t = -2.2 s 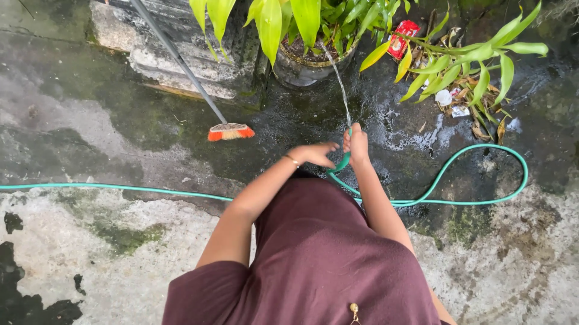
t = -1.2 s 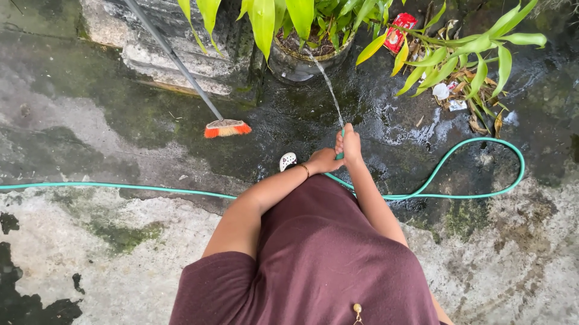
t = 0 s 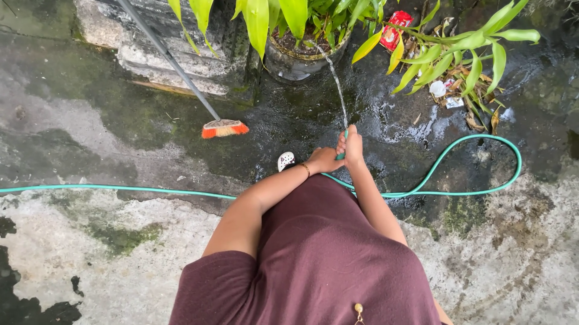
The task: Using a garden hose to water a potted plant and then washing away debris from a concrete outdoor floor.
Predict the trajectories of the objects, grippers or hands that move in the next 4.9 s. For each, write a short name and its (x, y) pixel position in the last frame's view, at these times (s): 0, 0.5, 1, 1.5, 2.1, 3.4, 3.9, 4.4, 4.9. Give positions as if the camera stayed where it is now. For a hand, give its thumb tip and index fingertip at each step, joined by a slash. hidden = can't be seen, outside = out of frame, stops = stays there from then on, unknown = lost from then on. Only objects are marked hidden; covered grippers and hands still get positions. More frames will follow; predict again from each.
green garden hose: (341, 156) (340, 156) (338, 155) (340, 167) (339, 169) (346, 158) stops
left hand: (349, 162)/(337, 165) (349, 161)/(334, 166) (348, 159)/(332, 165) (332, 158)/(331, 151) (328, 128)/(329, 127) (351, 165)/(349, 162) (349, 164)/(345, 162) stops
right hand: (348, 126)/(342, 140) (348, 125)/(341, 140) (345, 126)/(339, 140) (342, 130)/(338, 145) (337, 132)/(332, 146) (356, 129)/(349, 142) stops

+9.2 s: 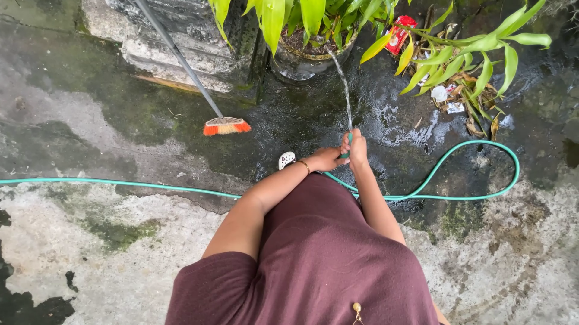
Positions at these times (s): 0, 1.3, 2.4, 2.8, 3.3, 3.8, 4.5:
green garden hose: (346, 155) (346, 155) (340, 153) (340, 154) (338, 138) (342, 134) (351, 130)
left hand: (347, 163)/(343, 160) (348, 163)/(344, 159) (344, 160)/(339, 157) (344, 161)/(338, 158) (346, 152)/(342, 149) (351, 148)/(349, 137) (359, 142)/(358, 148)
right hand: (350, 129)/(345, 141) (350, 129)/(346, 141) (343, 127)/(339, 139) (342, 127)/(339, 140) (321, 142)/(324, 139) (325, 141)/(334, 139) (330, 142)/(332, 139)

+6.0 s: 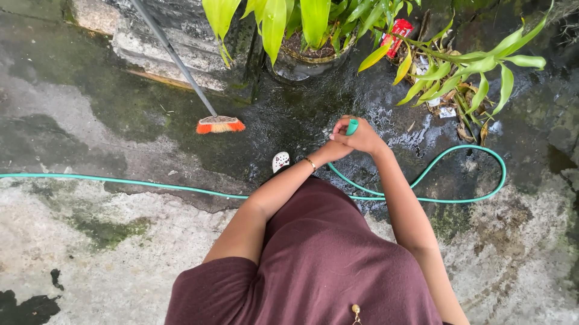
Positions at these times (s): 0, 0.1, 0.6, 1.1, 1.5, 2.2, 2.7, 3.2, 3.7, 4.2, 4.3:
green garden hose: (352, 128) (351, 129) (348, 127) (352, 124) (353, 124) (355, 145) (340, 146) stops
left hand: (359, 143)/(360, 141) (359, 143)/(359, 142) (358, 142)/(357, 143) (360, 140)/(359, 143) (361, 141)/(359, 145) (360, 147)/(357, 146) (349, 143)/(339, 158) (341, 150)/(339, 155) stops
right hand: (330, 139)/(334, 135) (331, 139)/(336, 135) (330, 136)/(338, 131) (333, 131)/(339, 128) (333, 129)/(342, 125) (372, 107)/(356, 129) (343, 111)/(342, 133) (346, 113)/(342, 132) (352, 114)/(346, 132) (350, 115)/(345, 133) (347, 116)/(343, 133)

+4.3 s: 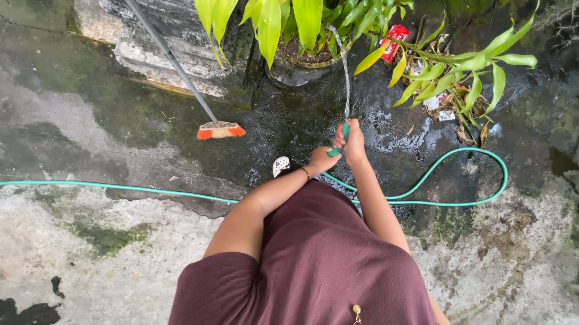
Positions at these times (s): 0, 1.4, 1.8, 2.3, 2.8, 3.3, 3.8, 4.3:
green garden hose: (336, 152) (333, 152) (334, 152) (336, 155) (337, 159) (335, 161) stops
left hand: (341, 155)/(338, 160) (342, 154)/(337, 158) (341, 155)/(338, 159) (342, 159)/(338, 160) (344, 166)/(338, 170) (345, 169)/(336, 174) (345, 170)/(336, 176) (346, 172)/(336, 180)
right hand: (346, 119)/(342, 136) (346, 123)/(342, 140) (346, 122)/(342, 139) (344, 119)/(342, 137) (341, 122)/(340, 140) (336, 125)/(335, 142) stops

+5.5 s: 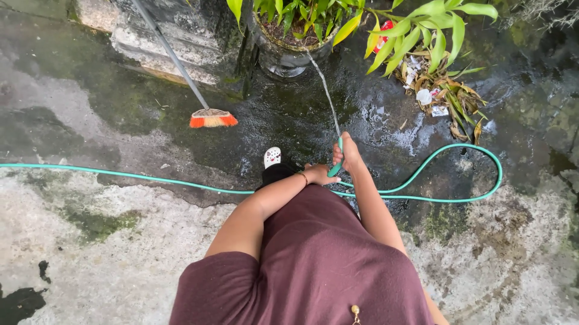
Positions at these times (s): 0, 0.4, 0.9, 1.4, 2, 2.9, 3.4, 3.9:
green garden hose: (336, 169) (339, 176) (344, 181) (350, 180) (350, 179) (348, 179) stops
left hand: (344, 180)/(330, 176) (347, 186)/(333, 185) (351, 191)/(336, 189) stops
right hand: (340, 133)/(340, 149) (344, 142)/(344, 156) (354, 147)/(352, 162) (361, 147)/(359, 162) (363, 147)/(360, 162) (357, 146)/(356, 160) (345, 145)/(344, 161) (345, 145)/(344, 162)

